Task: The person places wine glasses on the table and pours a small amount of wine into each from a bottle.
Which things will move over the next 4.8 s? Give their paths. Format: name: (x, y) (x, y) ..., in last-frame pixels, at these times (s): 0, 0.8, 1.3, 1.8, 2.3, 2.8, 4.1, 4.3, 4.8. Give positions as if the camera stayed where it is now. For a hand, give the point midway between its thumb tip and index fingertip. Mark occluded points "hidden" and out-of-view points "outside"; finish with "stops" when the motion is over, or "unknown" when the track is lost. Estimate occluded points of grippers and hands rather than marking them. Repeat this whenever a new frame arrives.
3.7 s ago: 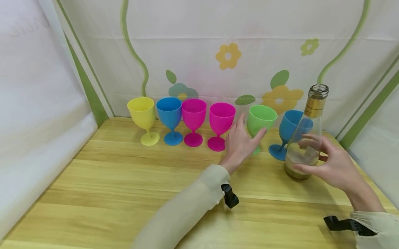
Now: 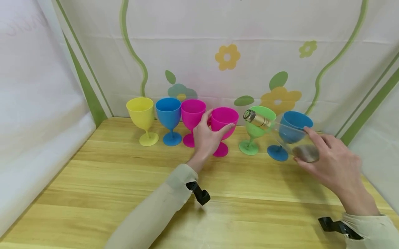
clear glass wine bottle: hidden (293, 137) (295, 136) (299, 136) (302, 136) (302, 136) (308, 134) stops

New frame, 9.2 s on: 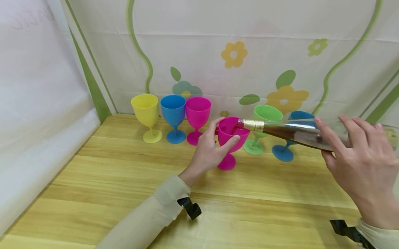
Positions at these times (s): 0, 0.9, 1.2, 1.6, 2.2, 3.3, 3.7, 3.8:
clear glass wine bottle: (317, 133) (317, 133) (317, 133) (314, 135) (296, 134) (280, 136) (275, 137) hidden
pink plastic goblet: (232, 140) (232, 139) (232, 140) (232, 140) (232, 139) (232, 130) (233, 128) hidden
left hand: (232, 127) (232, 127) (231, 127) (231, 127) (231, 127) (231, 117) (232, 115) unknown
right hand: (327, 132) (327, 133) (328, 132) (325, 134) (310, 137) (292, 145) (286, 147) unknown

